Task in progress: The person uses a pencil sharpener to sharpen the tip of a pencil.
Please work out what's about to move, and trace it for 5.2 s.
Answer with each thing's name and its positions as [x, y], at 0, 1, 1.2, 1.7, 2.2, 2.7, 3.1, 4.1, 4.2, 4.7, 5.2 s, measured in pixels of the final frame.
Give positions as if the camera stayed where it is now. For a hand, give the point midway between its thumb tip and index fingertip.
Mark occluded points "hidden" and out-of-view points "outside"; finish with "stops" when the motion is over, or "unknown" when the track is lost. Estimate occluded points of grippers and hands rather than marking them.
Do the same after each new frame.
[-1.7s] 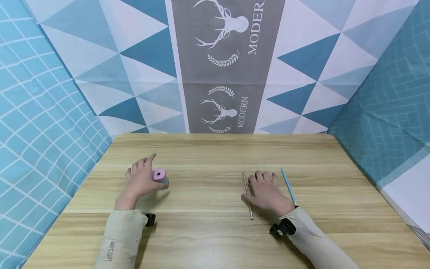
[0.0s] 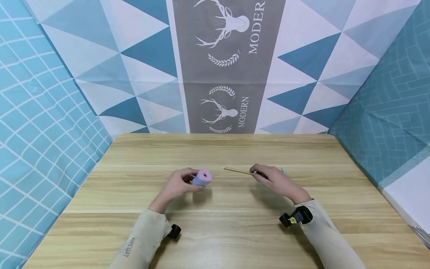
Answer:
lavender and pink pencil sharpener: [202, 179] [214, 182] [214, 182] [213, 184] [215, 186] [217, 188] [215, 185] stops
gold pencil: [244, 172] [239, 180] [239, 179] [236, 182] [236, 185] [239, 190] [240, 184] [235, 186] [237, 188] [240, 187] [233, 184]
left hand: [199, 182] [211, 182] [211, 182] [213, 183] [215, 184] [218, 187] [215, 183] [215, 184] [216, 185] [216, 184] [213, 182]
right hand: [248, 176] [241, 181] [240, 182] [239, 185] [241, 187] [243, 193] [241, 188] [239, 185] [240, 186] [241, 191] [235, 186]

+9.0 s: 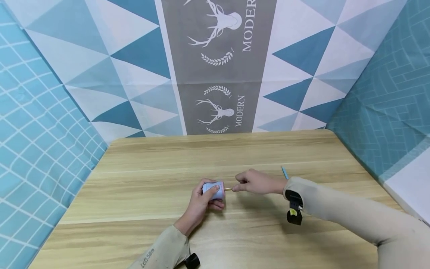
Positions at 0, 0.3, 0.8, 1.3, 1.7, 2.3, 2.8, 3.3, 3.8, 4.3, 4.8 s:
gold pencil: [232, 189] [236, 191] [241, 189] [237, 188] [236, 190] [237, 188] [236, 187] [235, 188] [237, 190] [239, 186] [234, 188]
right hand: [236, 189] [240, 190] [247, 192] [244, 191] [243, 192] [243, 190] [243, 188] [241, 188] [244, 190] [244, 187] [239, 189]

